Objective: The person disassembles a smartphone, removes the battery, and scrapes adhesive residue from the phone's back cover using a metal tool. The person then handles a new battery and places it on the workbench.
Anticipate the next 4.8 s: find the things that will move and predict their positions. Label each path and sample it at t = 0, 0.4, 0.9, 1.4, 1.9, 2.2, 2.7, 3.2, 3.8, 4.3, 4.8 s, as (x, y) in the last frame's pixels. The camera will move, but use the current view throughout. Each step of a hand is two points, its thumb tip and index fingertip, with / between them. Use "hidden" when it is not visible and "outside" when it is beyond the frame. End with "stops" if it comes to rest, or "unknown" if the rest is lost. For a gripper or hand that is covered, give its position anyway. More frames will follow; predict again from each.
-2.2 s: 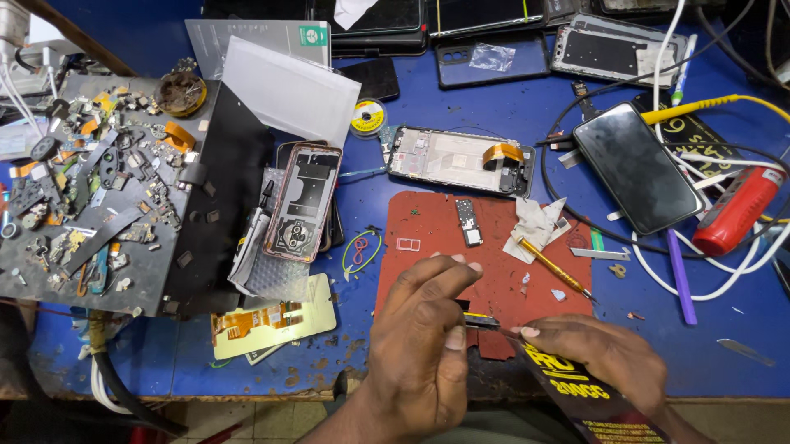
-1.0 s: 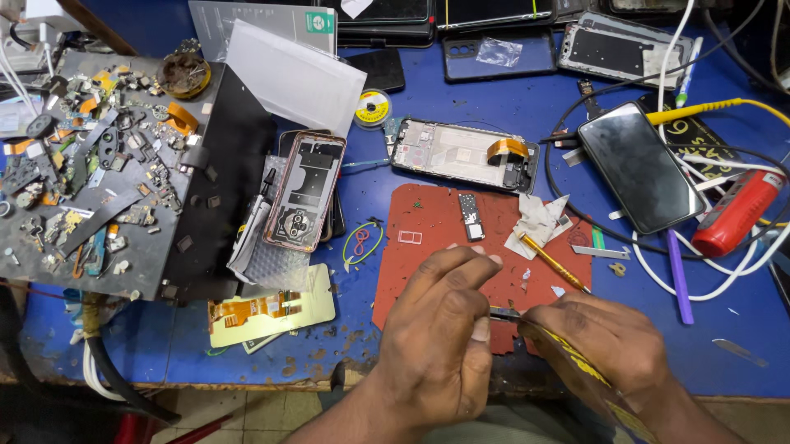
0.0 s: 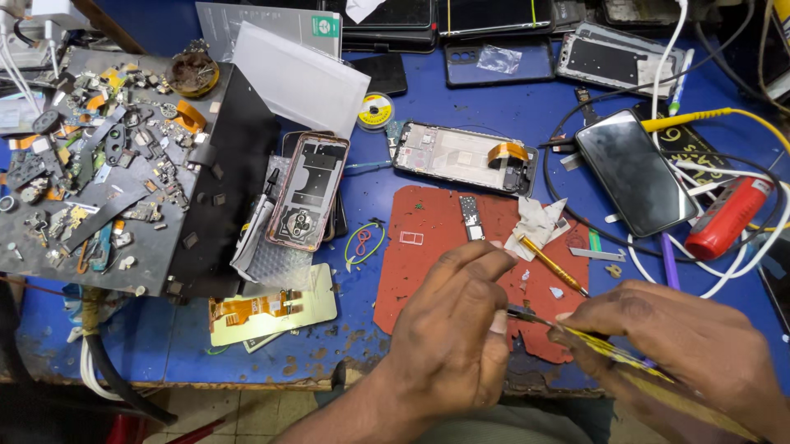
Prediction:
smartphone body with grey inner frame: (511, 313) (519, 284) (530, 279) (535, 267) (442, 277) (433, 284) (437, 287) (443, 292) (444, 285) (446, 296) (465, 298)
cracked black phone screen: (516, 316) (519, 289) (532, 286) (538, 270) (443, 278) (433, 284) (437, 287) (443, 292) (444, 285) (446, 296) (465, 298)
yellow and black plastic pry card: (642, 376) (657, 316) (536, 261) (547, 223) (572, 225) (560, 249) (539, 247) (479, 260) (560, 232) (526, 234) (518, 221)
left hand: (494, 323)/(499, 300) (474, 282)/(520, 242) (532, 318)/(531, 247) (517, 284)/(508, 229) (360, 243)/(410, 221) (358, 243)/(396, 237) (363, 244)/(402, 241) (383, 252)/(414, 246) (368, 234)/(411, 216) (367, 235)/(434, 224) (394, 245)/(467, 240)
right hand: (565, 351)/(570, 320) (581, 300)/(576, 274) (569, 276)/(556, 251) (567, 250)/(572, 222) (529, 273)/(522, 261) (512, 285)/(505, 278) (504, 284)/(498, 275) (485, 279)/(483, 271) (520, 275)/(517, 254) (506, 277)/(498, 249) (500, 265)/(499, 241)

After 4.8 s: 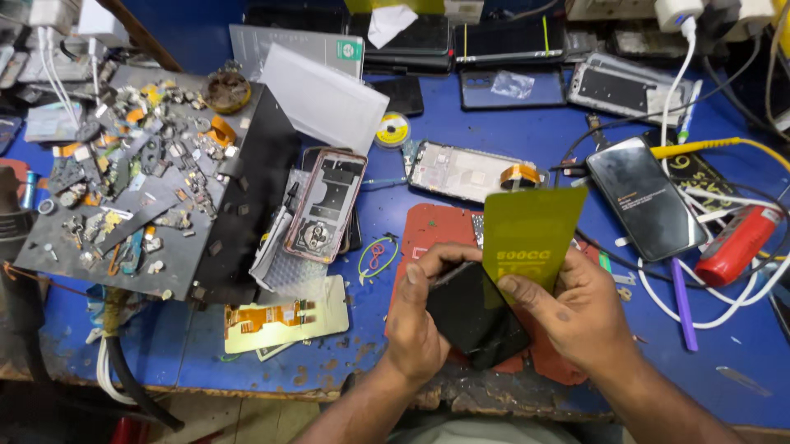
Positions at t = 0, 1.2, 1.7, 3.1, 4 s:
smartphone body with grey inner frame: (475, 314) (494, 311) (507, 314) (437, 290) (436, 273)
cracked black phone screen: (475, 314) (497, 320) (507, 324) (438, 288) (474, 251)
yellow and black plastic pry card: (528, 241) (589, 318) (615, 338) (567, 251) (567, 251)
left hand: (407, 260)/(478, 257) (461, 292)/(523, 277) (474, 299)/(534, 286) (344, 253)/(412, 230) (362, 246)/(400, 195)
right hand: (509, 284)/(509, 260) (542, 295)/(543, 281) (559, 316)/(555, 292) (457, 351)/(486, 263) (478, 338)/(512, 254)

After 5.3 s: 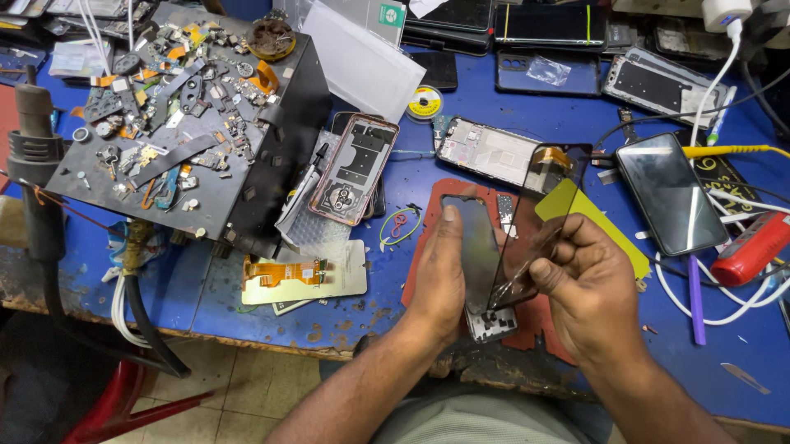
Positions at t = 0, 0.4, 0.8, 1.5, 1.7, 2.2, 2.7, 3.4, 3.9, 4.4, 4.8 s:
smartphone body with grey inner frame: (478, 268) (468, 265) (464, 262) (464, 262) (461, 267) (460, 273) (460, 274) (463, 284) (475, 295) (463, 288) (414, 290)
cracked black phone screen: (538, 227) (504, 227) (491, 244) (475, 252) (542, 250) (659, 248) (716, 330) stops
left hand: (444, 207)/(474, 186) (435, 204)/(487, 228) (427, 201)/(491, 216) (426, 204)/(470, 209) (427, 214)/(457, 206) (408, 211)/(471, 180) (403, 212)/(473, 180) (411, 234)/(474, 190) (434, 264)/(490, 211) (436, 272)/(478, 219) (380, 278)/(426, 213)
right hand: (534, 261)/(543, 242) (511, 276)/(525, 222) (481, 342)/(487, 262) (507, 305)/(498, 278) (559, 266)/(548, 253) (711, 243)/(711, 246) (694, 272)/(694, 272) (689, 287)/(685, 279) (542, 278)/(532, 255) (508, 262)/(507, 243) (442, 271)/(459, 251)

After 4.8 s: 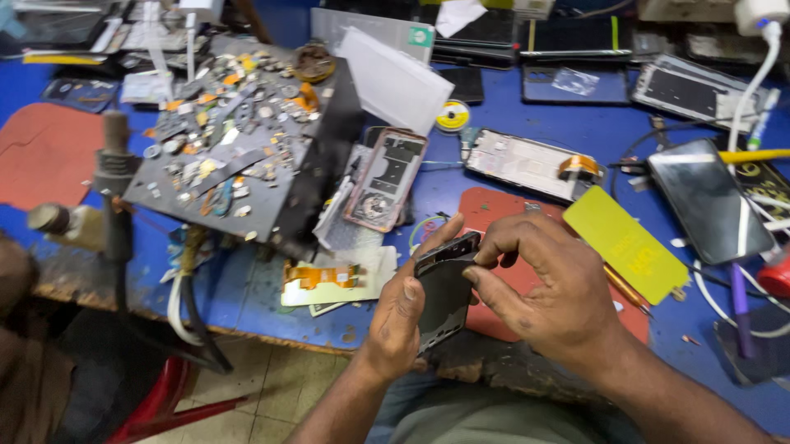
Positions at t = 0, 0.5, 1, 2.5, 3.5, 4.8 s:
smartphone body with grey inner frame: (444, 294) (295, 345) (195, 429) (239, 384) (267, 354) (313, 349)
left hand: (413, 281)/(455, 221) (240, 338)/(301, 259) (119, 430)/(170, 364) (189, 334)/(220, 320) (225, 301)/(265, 304) (221, 332)/(271, 271)
right hand: (471, 277)/(488, 257) (314, 308)/(311, 292) outside (758, 240)/(767, 228) (744, 251)/(725, 234) (576, 322)/(563, 305)

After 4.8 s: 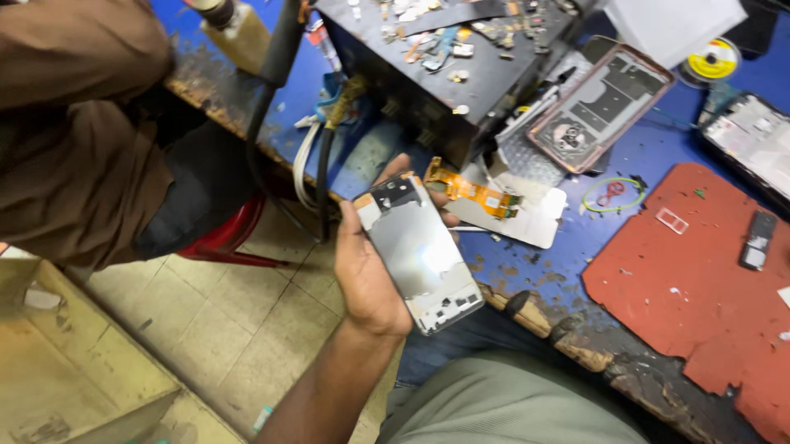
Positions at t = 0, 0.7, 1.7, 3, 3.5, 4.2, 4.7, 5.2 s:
smartphone body with grey inner frame: (417, 253) (431, 256) (423, 264) (421, 289) (402, 297) (393, 294) (400, 302) (397, 303)
metal tweezers: hidden (520, 374) (528, 345) (520, 213) (483, 208) (486, 232) (465, 211) (460, 212)
left hand: (339, 197)/(403, 156) (343, 209)/(401, 162) (340, 210)/(404, 168) (393, 246)/(449, 206) (379, 250)/(435, 213) (366, 242)/(428, 213) (386, 246)/(441, 227) (382, 242)/(439, 233)
right hand: (697, 350)/(694, 328) (496, 368)/(497, 355) (502, 331)/(501, 317) (496, 238)/(512, 211) (456, 241)/(469, 225) (461, 258)/(470, 252) (443, 241)/(457, 229) (438, 241)/(450, 229)

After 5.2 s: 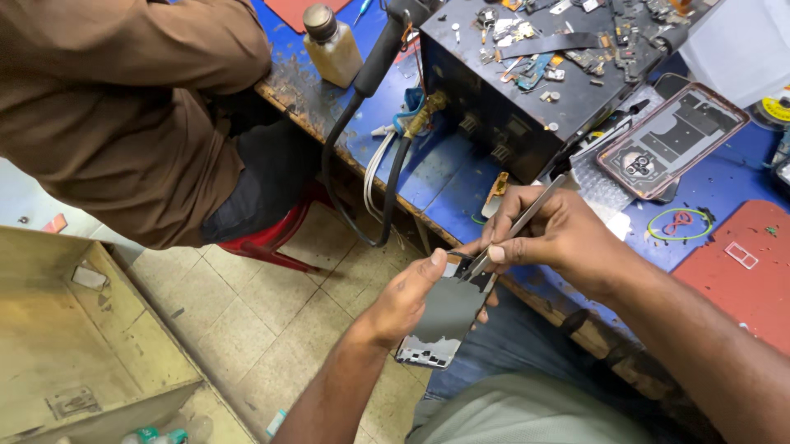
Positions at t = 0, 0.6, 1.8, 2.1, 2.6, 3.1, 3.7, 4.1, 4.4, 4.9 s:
smartphone body with grey inner frame: (444, 311) (442, 313) (414, 286) (397, 275) (411, 280) (430, 286) (434, 273) (436, 273) (455, 279) (521, 297)
metal tweezers: (516, 228) (510, 231) (483, 257) (528, 247) (596, 293) (617, 302) (632, 310) (611, 321) (587, 320) (661, 290)
left hand: (438, 250)/(489, 249) (448, 260)/(490, 268) (391, 227)/(440, 213) (348, 217)/(411, 193) (347, 232)/(417, 189) (361, 227)/(434, 183) (355, 219)/(422, 177) (357, 222)/(420, 182) (373, 232)/(435, 189) (428, 269)/(466, 201)
right hand: (491, 254)/(504, 244) (487, 260)/(500, 250) (459, 275)/(462, 268) (502, 268)/(500, 253) (567, 309)/(554, 306) (588, 319)/(570, 311) (617, 326)/(587, 328) (589, 335)/(567, 324) (555, 340)/(544, 311) (606, 318)/(585, 296)

